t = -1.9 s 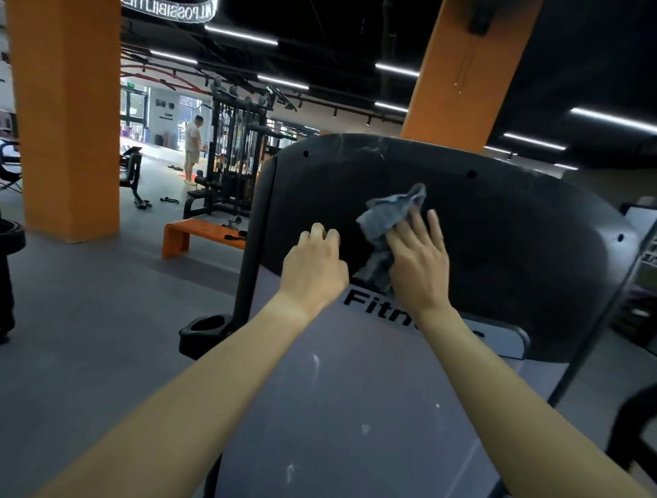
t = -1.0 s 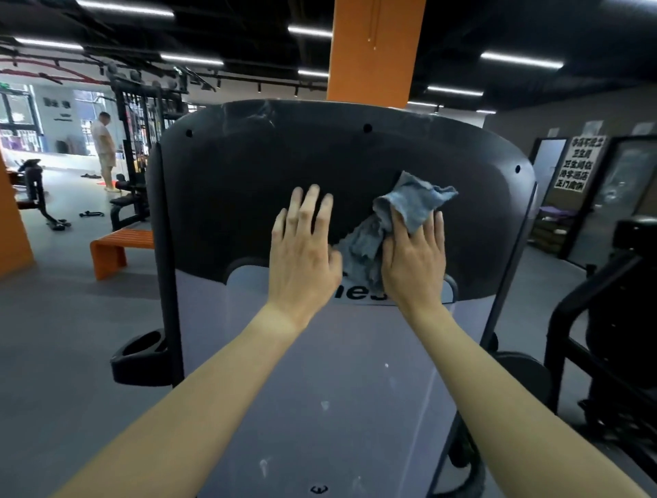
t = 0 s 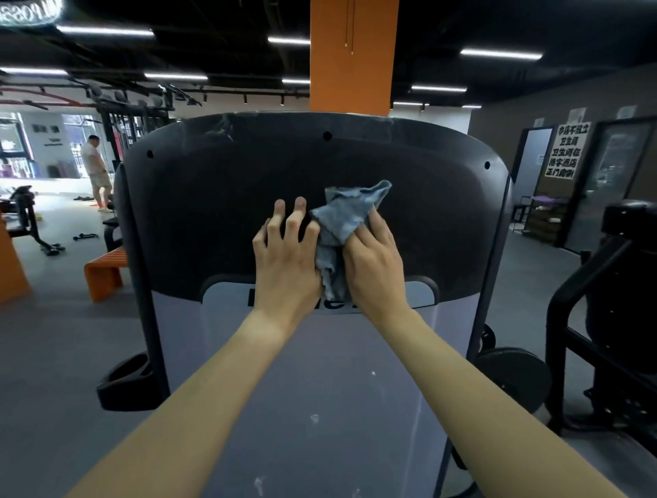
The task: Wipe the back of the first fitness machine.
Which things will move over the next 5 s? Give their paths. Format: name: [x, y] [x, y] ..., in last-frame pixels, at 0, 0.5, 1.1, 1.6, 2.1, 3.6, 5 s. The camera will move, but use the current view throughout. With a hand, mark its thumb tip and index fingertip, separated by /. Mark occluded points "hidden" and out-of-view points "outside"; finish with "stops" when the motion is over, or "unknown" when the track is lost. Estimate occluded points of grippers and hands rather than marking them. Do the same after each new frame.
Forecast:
blue-grey cleaning cloth: [344, 221] [290, 305] [226, 312] [355, 204] [337, 190] [442, 219] [422, 188]
left hand: [312, 253]/[309, 224] [280, 250]/[270, 278] [211, 253]/[208, 271] [250, 259]/[243, 245] [246, 249]/[233, 213] [358, 271]/[359, 225] [370, 255]/[359, 233]
right hand: [346, 238]/[343, 215] [275, 265]/[285, 249] [236, 305]/[234, 299] [323, 225]/[332, 214] [313, 217]/[324, 202] [427, 241]/[427, 223] [408, 212]/[410, 183]

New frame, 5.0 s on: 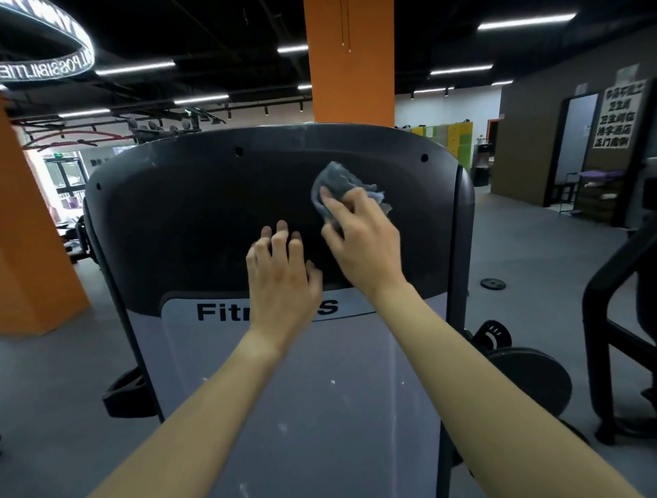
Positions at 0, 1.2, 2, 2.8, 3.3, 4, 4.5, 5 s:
blue-grey cleaning cloth: [344, 190] [410, 284] [377, 265] [215, 274] [225, 254] [170, 332] [157, 336] [154, 336]
left hand: [303, 263]/[290, 241] [292, 289]/[289, 246] [299, 288]/[293, 248] [164, 311]/[154, 268] [167, 311]/[159, 267] [109, 363]/[109, 333] [104, 378]/[119, 353] [110, 385]/[119, 369]
right hand: [331, 216]/[331, 187] [393, 295]/[404, 284] [357, 285]/[366, 259] [200, 300]/[197, 272] [213, 282]/[207, 253] [172, 366]/[164, 354] [150, 371]/[136, 354] [158, 369]/[139, 348]

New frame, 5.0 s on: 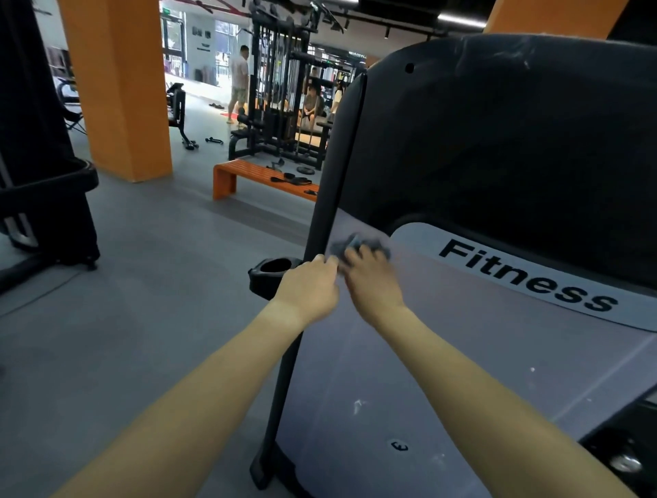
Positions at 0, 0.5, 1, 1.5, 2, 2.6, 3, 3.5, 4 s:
blue-grey cleaning cloth: [359, 247] [376, 267] [529, 294] [607, 314] outside outside outside outside outside
left hand: [330, 279]/[331, 266] [347, 273]/[344, 261] [433, 290]/[435, 273] [528, 312]/[534, 296] [622, 349]/[647, 319] [605, 340]/[640, 309] [608, 338]/[641, 307] [605, 337]/[644, 308] [609, 338]/[630, 315]
right hand: [355, 280]/[341, 253] [385, 308]/[374, 291] [511, 314]/[519, 302] [585, 330]/[598, 320] outside outside outside outside outside

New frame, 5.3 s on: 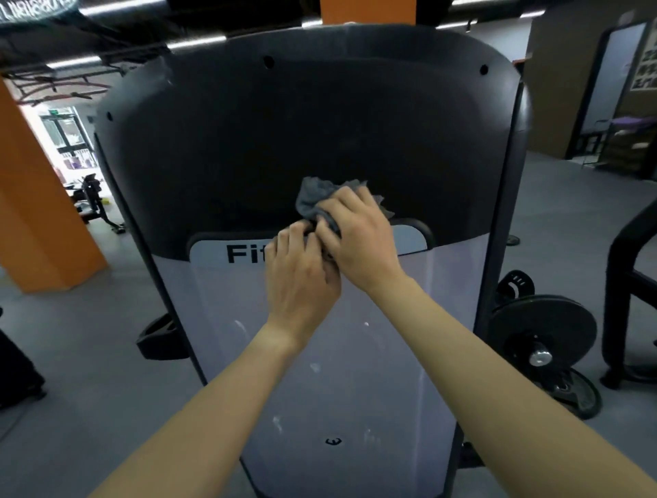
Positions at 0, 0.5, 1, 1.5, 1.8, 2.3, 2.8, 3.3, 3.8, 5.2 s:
blue-grey cleaning cloth: [334, 200] [351, 190] [332, 178] [393, 212] [452, 258] [428, 270] [416, 285] [395, 306] [382, 331] [390, 322]
left hand: [316, 253]/[316, 244] [317, 264]/[315, 248] [309, 252]/[308, 243] [339, 282]/[340, 264] [368, 312]/[372, 289] [371, 328]/[371, 296] [373, 323]/[370, 290] [371, 337]/[364, 311] [356, 355]/[346, 331] [356, 341]/[351, 328]
right hand: [323, 214]/[322, 210] [341, 206]/[342, 194] [320, 203]/[321, 177] [390, 240]/[384, 214] [440, 278]/[444, 254] [424, 296]/[426, 271] [404, 304]/[412, 285] [379, 325]/[384, 305] [382, 352]/[374, 332] [378, 342]/[375, 317]

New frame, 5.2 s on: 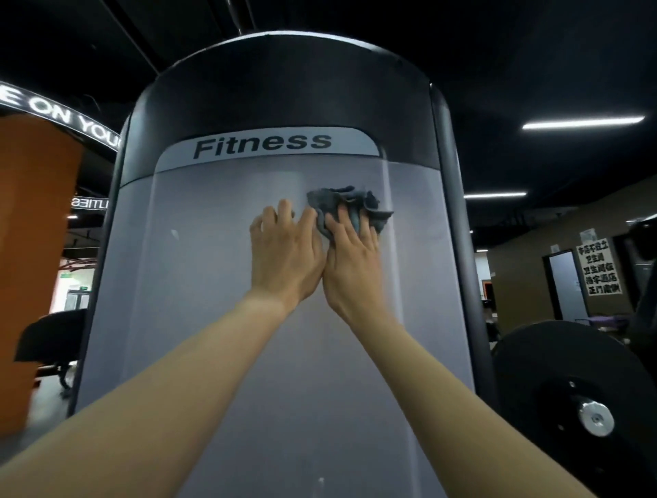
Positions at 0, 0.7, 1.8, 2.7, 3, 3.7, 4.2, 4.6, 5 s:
blue-grey cleaning cloth: [347, 209] [208, 194] [131, 208] [120, 229] [103, 282] [144, 264] [116, 284] [85, 324] [148, 257]
left hand: [307, 225]/[304, 225] [128, 254]/[126, 236] [126, 293]/[124, 270] [120, 303]/[116, 267] [74, 339]/[87, 313] [77, 358]/[88, 331] [67, 370]/[74, 347] [51, 388]/[62, 354] [100, 358]/[111, 333]
right hand: [335, 242]/[332, 215] [196, 225]/[197, 194] [136, 234]/[125, 213] [135, 252]/[113, 231] [115, 319]/[86, 296] [152, 310]/[134, 268] [118, 318]/[112, 292] [81, 374]/[66, 337] [153, 282]/[162, 253]

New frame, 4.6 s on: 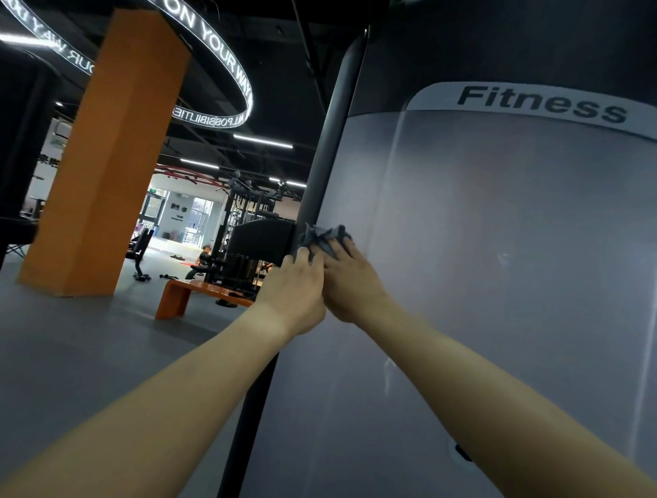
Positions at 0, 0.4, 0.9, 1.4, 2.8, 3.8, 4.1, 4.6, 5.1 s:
blue-grey cleaning cloth: [324, 239] [416, 195] [476, 224] [482, 242] [629, 212] outside outside outside outside
left hand: [313, 287]/[314, 261] [361, 275]/[365, 256] [440, 276]/[441, 246] [446, 272]/[436, 242] [551, 253]/[538, 231] [619, 305]/[601, 271] stops
right hand: [318, 281]/[306, 246] [419, 221]/[425, 194] [475, 260]/[470, 231] [491, 278]/[479, 254] [609, 243]/[619, 204] outside outside outside outside

